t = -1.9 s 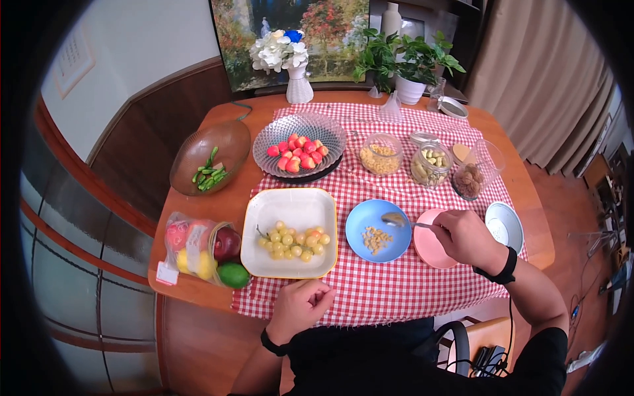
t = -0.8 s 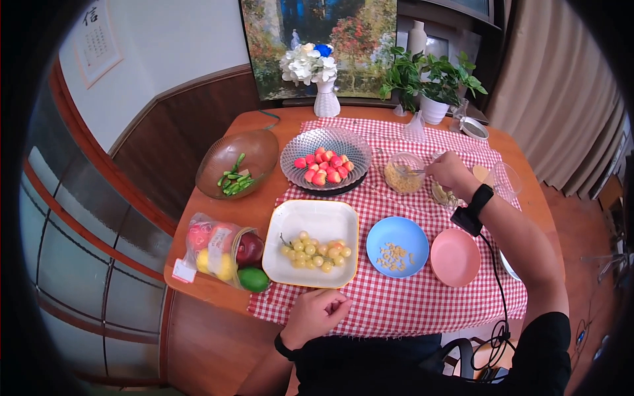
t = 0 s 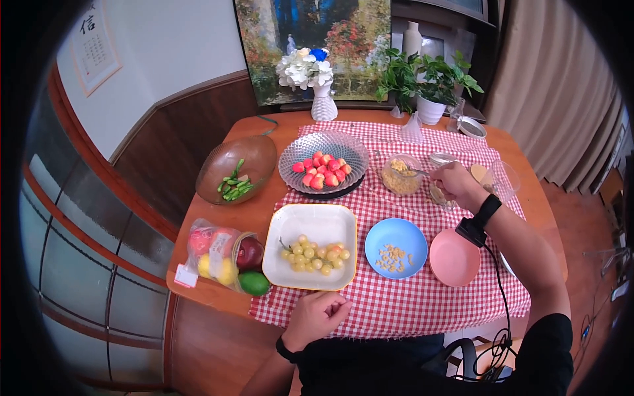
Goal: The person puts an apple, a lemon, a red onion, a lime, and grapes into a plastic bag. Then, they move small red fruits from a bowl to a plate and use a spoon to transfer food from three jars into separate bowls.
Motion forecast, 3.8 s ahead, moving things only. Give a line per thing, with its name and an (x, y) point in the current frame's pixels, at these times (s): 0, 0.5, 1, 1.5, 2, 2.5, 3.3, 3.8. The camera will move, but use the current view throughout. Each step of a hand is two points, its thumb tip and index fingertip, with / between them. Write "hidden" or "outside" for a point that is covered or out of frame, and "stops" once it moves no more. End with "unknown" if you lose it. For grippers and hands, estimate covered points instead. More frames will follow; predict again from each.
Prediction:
metal spoon: (416, 172) (424, 169) (427, 219) (429, 205) (410, 171) (406, 175) (421, 170) (426, 237)
right hand: (432, 174)/(432, 180) (444, 176)/(445, 183) (456, 224)/(457, 233) (458, 213)/(462, 216) (429, 167)/(432, 169) (425, 172)/(427, 179) (446, 176)/(448, 182) (455, 236)/(457, 237)

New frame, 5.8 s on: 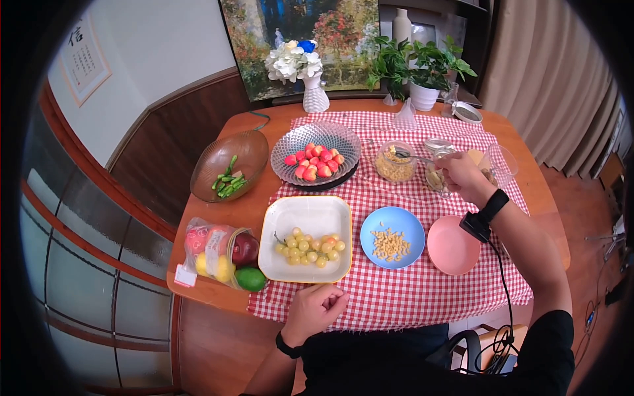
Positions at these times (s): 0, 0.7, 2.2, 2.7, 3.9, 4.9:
metal spoon: (412, 156) (420, 217) (408, 158) (420, 166) (402, 159) (411, 157)
right hand: (436, 161)/(437, 168) (452, 221)/(457, 222) (428, 159)/(428, 165) (453, 170)/(454, 178) (419, 153)/(425, 153) (433, 160)/(433, 166)

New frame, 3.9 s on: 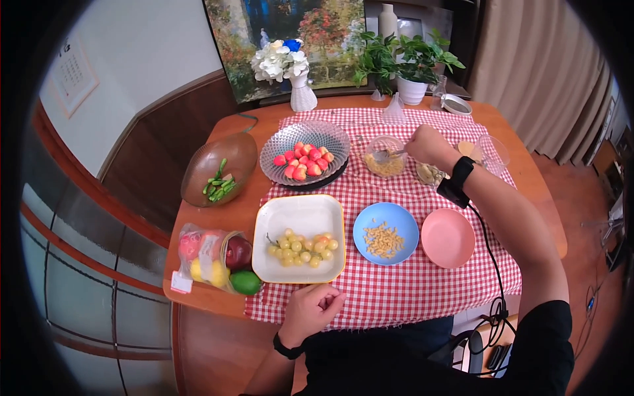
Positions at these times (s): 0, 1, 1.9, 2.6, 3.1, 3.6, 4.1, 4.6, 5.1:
metal spoon: (392, 154) (401, 152) (414, 217) (391, 155) (389, 156) (401, 150) (411, 193) (421, 147) (397, 147)
right hand: (408, 147)/(415, 147) (423, 154)/(424, 159) (444, 216)/(449, 217) (408, 145)/(414, 149) (412, 153)/(416, 158) (427, 154)/(428, 159) (443, 189)/(447, 197) (447, 150)/(453, 154) (415, 144)/(418, 141)

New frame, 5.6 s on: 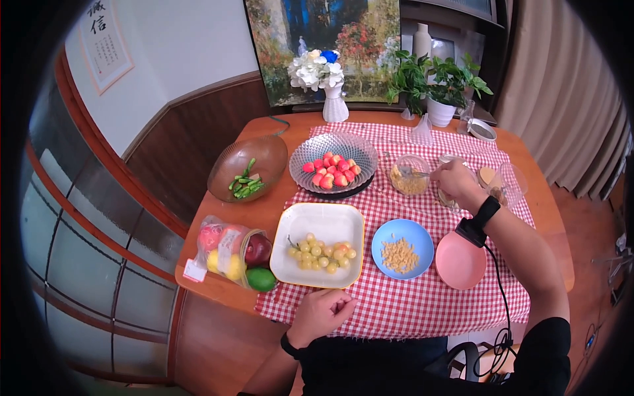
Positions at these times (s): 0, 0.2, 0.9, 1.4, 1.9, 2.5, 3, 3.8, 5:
metal spoon: (416, 174) (417, 173) (430, 170) (430, 239) (441, 168) (416, 170) (416, 176) (429, 172) (420, 170)
right hand: (433, 176)/(433, 179) (436, 176)/(435, 180) (451, 179)/(452, 184) (461, 240)/(463, 242) (464, 173)/(466, 178) (432, 166)/(437, 167) (435, 175)/(436, 180) (453, 181)/(452, 186) (431, 166)/(438, 161)

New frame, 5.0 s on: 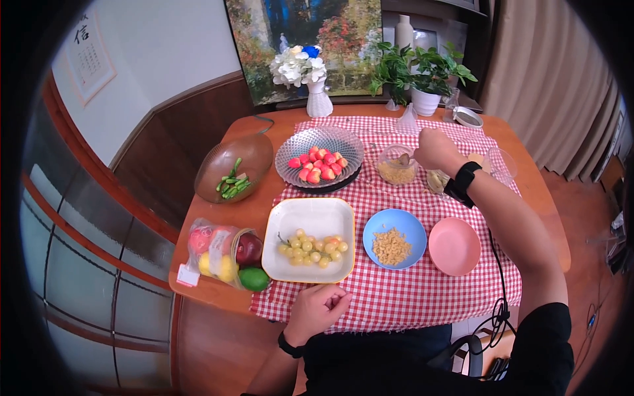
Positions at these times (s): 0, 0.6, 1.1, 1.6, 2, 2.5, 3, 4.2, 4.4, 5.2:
metal spoon: (407, 158) (406, 161) (407, 159) (410, 158) (425, 176) (431, 194) (410, 160) (410, 160) (416, 160) (428, 211)
right hand: (418, 154)/(425, 149) (421, 159)/(425, 165) (424, 159)/(427, 166) (430, 162)/(433, 166) (459, 179)/(463, 188) (462, 203)/(468, 206) (428, 154)/(432, 156) (431, 163)/(434, 169) (440, 167)/(443, 173) (458, 221)/(462, 222)

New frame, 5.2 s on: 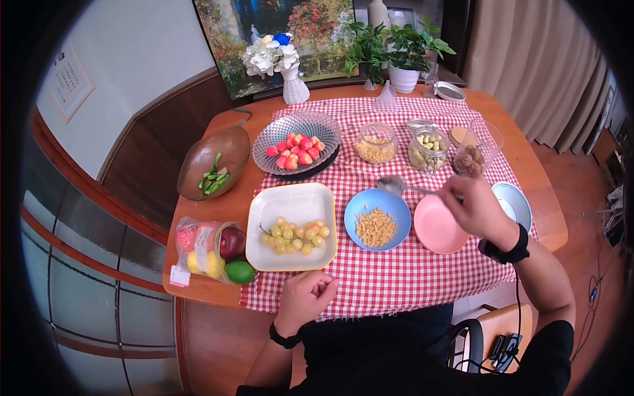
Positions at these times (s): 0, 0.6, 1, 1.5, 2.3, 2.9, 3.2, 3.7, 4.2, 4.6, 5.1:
metal spoon: (408, 188) (385, 136) (380, 141) (384, 138) (400, 144) (401, 159) (389, 132) (378, 138) (382, 138) (393, 136) (397, 186)
right hand: (440, 197)/(445, 197) (401, 129)/(406, 131) (400, 135)/(403, 141) (403, 136)/(407, 143) (433, 144)/(438, 153) (434, 166)/(441, 170) (408, 127)/(412, 129) (397, 133)/(402, 140) (405, 139)/(409, 143) (426, 139)/(431, 146) (430, 188)/(435, 190)

